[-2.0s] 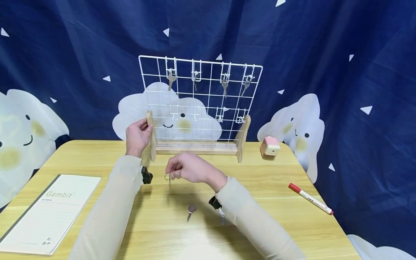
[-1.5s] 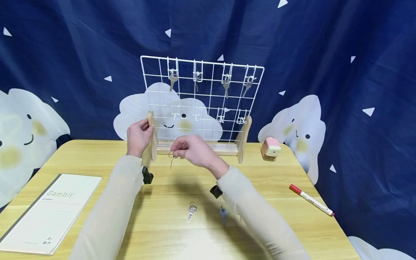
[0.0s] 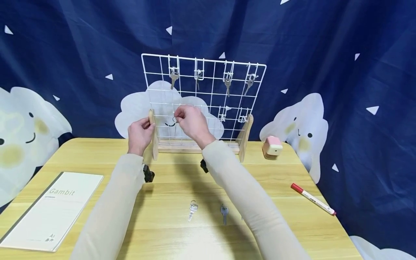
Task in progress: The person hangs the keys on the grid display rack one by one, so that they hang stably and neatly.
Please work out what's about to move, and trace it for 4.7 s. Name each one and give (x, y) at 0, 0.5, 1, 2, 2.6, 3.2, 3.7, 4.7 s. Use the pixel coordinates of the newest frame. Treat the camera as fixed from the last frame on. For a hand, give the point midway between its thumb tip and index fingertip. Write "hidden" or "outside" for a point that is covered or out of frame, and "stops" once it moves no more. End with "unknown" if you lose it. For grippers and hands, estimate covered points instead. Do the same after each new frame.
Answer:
silver key with ring: (193, 209) (193, 209) (193, 209) (193, 209) (193, 210) (194, 209) (195, 207) (197, 189)
right hand: (174, 117) (179, 119) (183, 141) (196, 194) (191, 205) (196, 202) (194, 200) (195, 184)

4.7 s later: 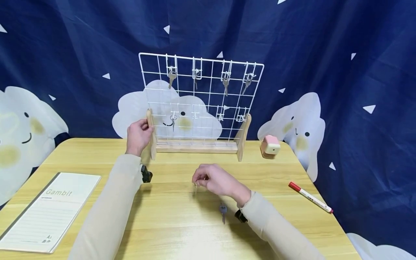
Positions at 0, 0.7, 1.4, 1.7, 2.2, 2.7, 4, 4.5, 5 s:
silver key with ring: (196, 188) (194, 165) (197, 147) (196, 140) (195, 128) (195, 125) stops
right hand: (193, 184) (193, 159) (196, 141) (196, 132) (195, 121) (196, 118) (211, 162) (221, 187) (220, 205)

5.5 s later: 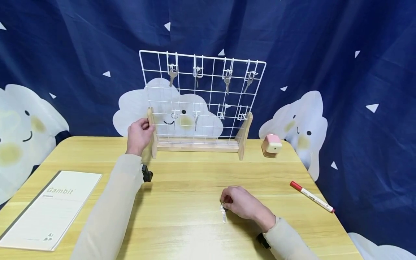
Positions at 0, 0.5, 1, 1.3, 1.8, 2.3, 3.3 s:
silver key with ring: (224, 211) (225, 210) (224, 195) (222, 190) (223, 179) (224, 159) (223, 134)
right hand: (221, 206) (221, 202) (223, 191) (223, 186) (223, 176) (224, 156) (225, 128)

